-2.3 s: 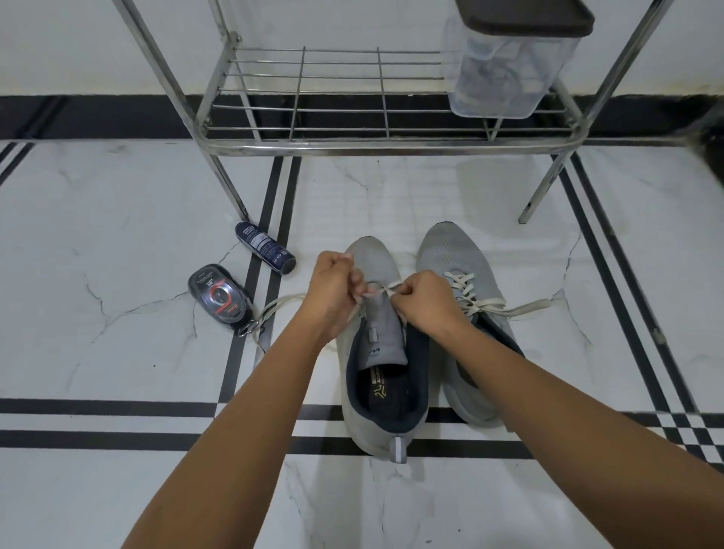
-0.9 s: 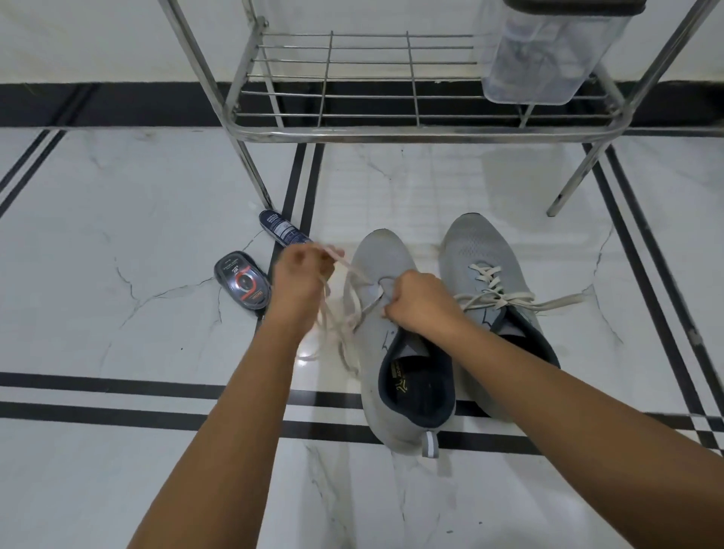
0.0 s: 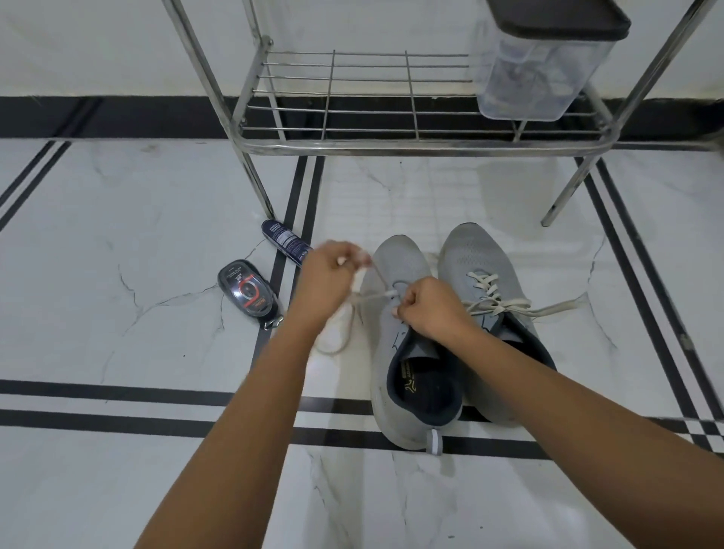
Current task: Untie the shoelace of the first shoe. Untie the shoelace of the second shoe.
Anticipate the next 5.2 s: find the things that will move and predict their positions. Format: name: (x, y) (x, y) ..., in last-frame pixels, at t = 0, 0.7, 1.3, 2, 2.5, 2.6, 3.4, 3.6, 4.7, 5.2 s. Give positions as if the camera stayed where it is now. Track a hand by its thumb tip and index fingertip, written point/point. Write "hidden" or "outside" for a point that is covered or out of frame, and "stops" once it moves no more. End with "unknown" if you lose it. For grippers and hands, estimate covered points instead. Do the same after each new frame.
grey sneaker: (493, 317) (493, 317) (493, 317) (493, 317) (493, 317) (493, 317) (493, 317) (511, 326) (519, 334) (522, 331)
white shoelace: (343, 306) (337, 300) (339, 306) (394, 295) outside outside (721, 333) stops
white shoelace: (498, 302) (498, 302) (498, 302) (498, 302) (498, 302) (498, 302) (509, 303) (536, 300) (515, 300) (518, 293)
left hand: (354, 253)/(368, 261) (328, 235)/(334, 251) (331, 259)/(345, 258) (409, 274)/(395, 278) (689, 262)/(686, 267) (676, 295)/(680, 298) (505, 313)/(488, 292) (516, 326)/(507, 309) (510, 303)/(516, 306) (501, 251)/(482, 226)
right hand: (398, 307)/(406, 319) (398, 307)/(405, 312) (403, 305)/(413, 310) (494, 280)/(498, 292) (721, 295)/(708, 294) (707, 318)/(721, 325) (518, 309)/(507, 305) (563, 259)/(573, 268) (526, 307)/(528, 317) (519, 323)/(515, 313)

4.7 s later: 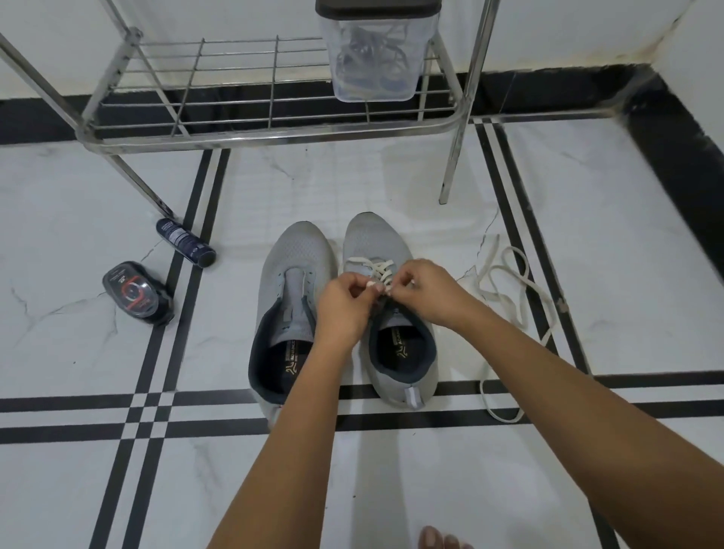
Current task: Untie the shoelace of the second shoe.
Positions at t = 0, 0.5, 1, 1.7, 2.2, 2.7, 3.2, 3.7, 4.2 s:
white shoelace: (380, 280) (362, 273) (387, 269) (383, 253) (391, 277) (396, 280) (402, 283) (407, 269) (393, 275)
left hand: (374, 283)/(375, 285) (341, 234)/(318, 211) (386, 307)/(356, 280) (362, 297)/(348, 288) (361, 296)/(350, 291) (365, 292)/(353, 293) (365, 292)/(352, 292) (401, 282)/(400, 280) (363, 255)/(369, 259)
right hand: (392, 286)/(397, 295) (382, 301)/(382, 291) (411, 280)/(428, 252) (379, 334)/(382, 310) (388, 303)/(405, 301) (405, 230)/(412, 241) (413, 233)/(431, 243) (413, 298)/(421, 299) (423, 292)/(433, 308)

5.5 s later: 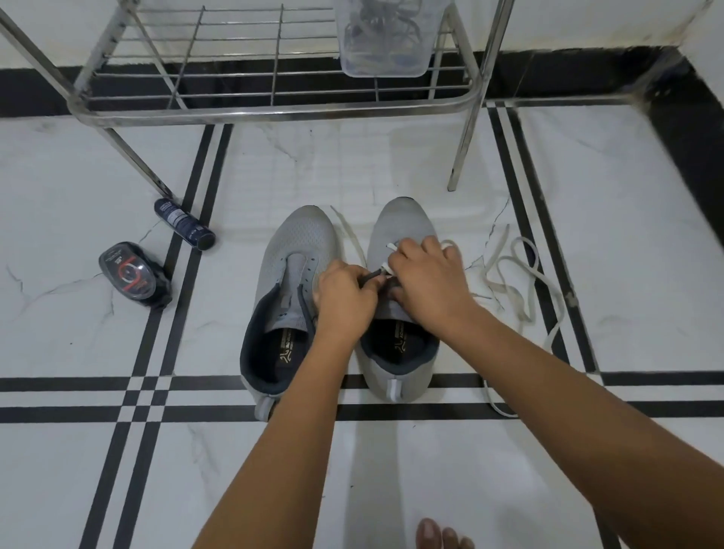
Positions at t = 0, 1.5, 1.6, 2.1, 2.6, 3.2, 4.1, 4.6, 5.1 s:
grey sneaker: (398, 301) (402, 301) (404, 301) (399, 302) (403, 303) (409, 304) (416, 300) stops
white shoelace: (387, 265) (416, 267) (410, 263) (424, 263) (423, 258) (423, 251) (422, 251) (399, 247) (396, 249)
left hand: (379, 271)/(372, 275) (383, 264)/(388, 277) (383, 264)/(389, 277) (380, 266)/(383, 282) (408, 264)/(409, 258) (414, 256)/(411, 256) (423, 271)/(421, 261) (403, 278)/(398, 267) (394, 268)/(398, 281)
right hand: (396, 285)/(397, 259) (427, 231)/(435, 249) (400, 270)/(418, 270) (478, 246)/(474, 259) (418, 269)/(434, 283) (429, 276)/(443, 297) (434, 277)/(435, 282) (414, 270)/(413, 258) (407, 269)/(409, 253)

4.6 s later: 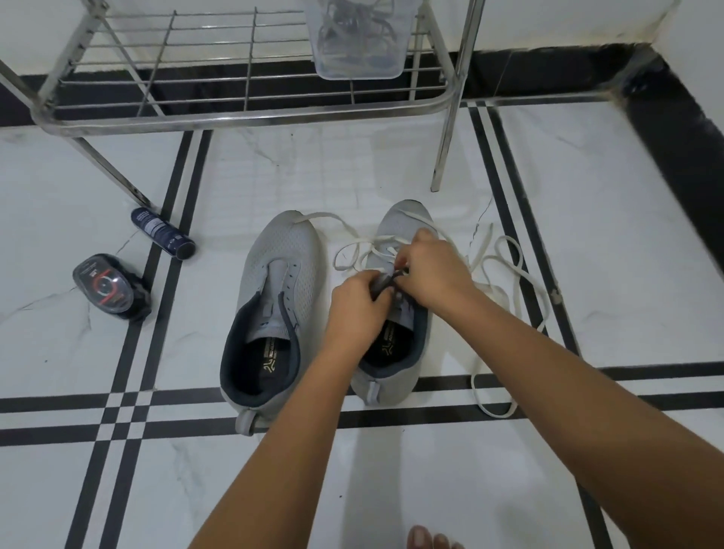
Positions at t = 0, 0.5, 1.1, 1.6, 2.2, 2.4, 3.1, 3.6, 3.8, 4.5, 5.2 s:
grey sneaker: (398, 304) (399, 304) (399, 304) (399, 305) (396, 301) (396, 301) (399, 306) (403, 316) (409, 315) (404, 316) (396, 316)
white shoelace: (382, 250) (379, 252) (399, 258) (386, 253) (388, 259) (406, 255) (406, 257) (418, 263) (403, 266) stops
left hand: (387, 282)/(381, 270) (377, 272)/(382, 285) (377, 268)/(378, 283) (381, 267)/(384, 285) (377, 264)/(383, 274) (373, 263)/(378, 274) (373, 280)/(370, 302) (381, 252)/(382, 255) (342, 251)/(336, 232) (346, 239)/(358, 236) (384, 254)/(381, 252)
right hand: (398, 273)/(397, 261) (391, 272)/(392, 256) (416, 266)/(424, 238) (393, 270)/(398, 270) (397, 263)/(395, 263) (429, 213)/(433, 218) (407, 278)/(416, 287) (431, 278)/(435, 290) (437, 280)/(438, 289) (428, 284)/(435, 290) (422, 286)/(423, 288)

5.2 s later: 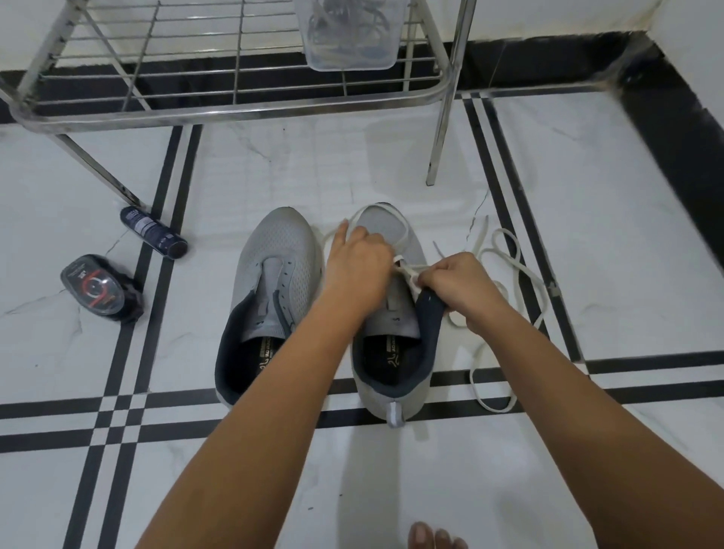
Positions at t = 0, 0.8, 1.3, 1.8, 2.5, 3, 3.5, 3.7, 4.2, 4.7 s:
grey sneaker: (393, 314) (397, 310) (400, 310) (401, 309) (398, 308) (398, 309) (401, 309) (407, 310) (406, 312) (401, 312)
white shoelace: (398, 260) (392, 257) (402, 256) (402, 263) (407, 261) (408, 261) (414, 259) (409, 255) (403, 256) (384, 251)
left hand: (380, 251)/(377, 249) (355, 273)/(357, 262) (366, 269)/(369, 261) (367, 268)/(372, 261) (361, 271)/(365, 261) (392, 251)/(398, 245) (399, 241)/(404, 226) (364, 227)/(367, 221) (361, 223)/(354, 226) (322, 221)/(327, 221)
right hand: (419, 283)/(420, 284) (419, 240)/(427, 240) (439, 220)/(446, 214) (399, 217)/(411, 217) (392, 240)/(400, 245) (408, 272)/(419, 275) (427, 267)/(427, 281) (431, 264)/(432, 278) (426, 265)/(429, 278) (421, 266)/(427, 278)

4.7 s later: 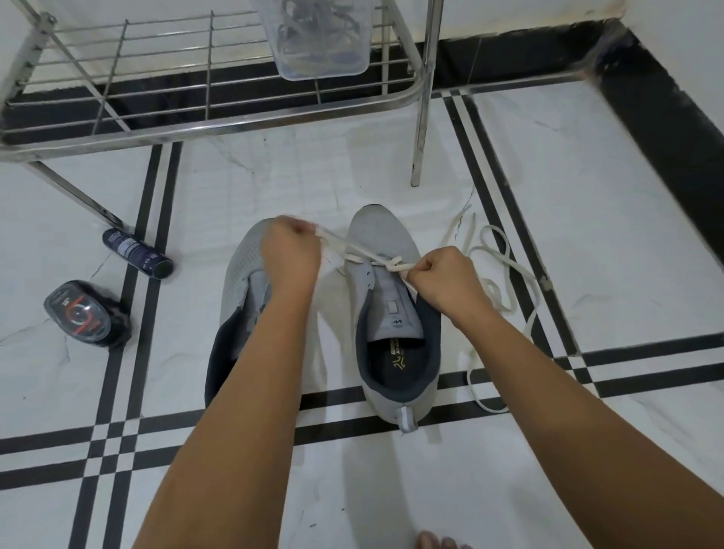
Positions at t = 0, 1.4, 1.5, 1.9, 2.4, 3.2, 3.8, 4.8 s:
grey sneaker: (393, 317) (398, 320) (409, 315) (392, 335) (390, 339) (385, 335) (386, 331) (398, 337)
white shoelace: (371, 256) (327, 247) (384, 250) (325, 249) (385, 277) (351, 256) (341, 284) (331, 299)
left hand: (306, 230)/(311, 229) (392, 243)/(391, 241) (361, 240)/(360, 249) (375, 257)/(379, 249) (381, 280)/(372, 265) (337, 216)/(343, 228) (353, 259)/(350, 270) (337, 286)/(339, 286)
right hand: (409, 269)/(416, 280) (420, 272)/(422, 284) (421, 270)/(430, 275) (407, 280)/(408, 290) (402, 287)/(419, 286) stops

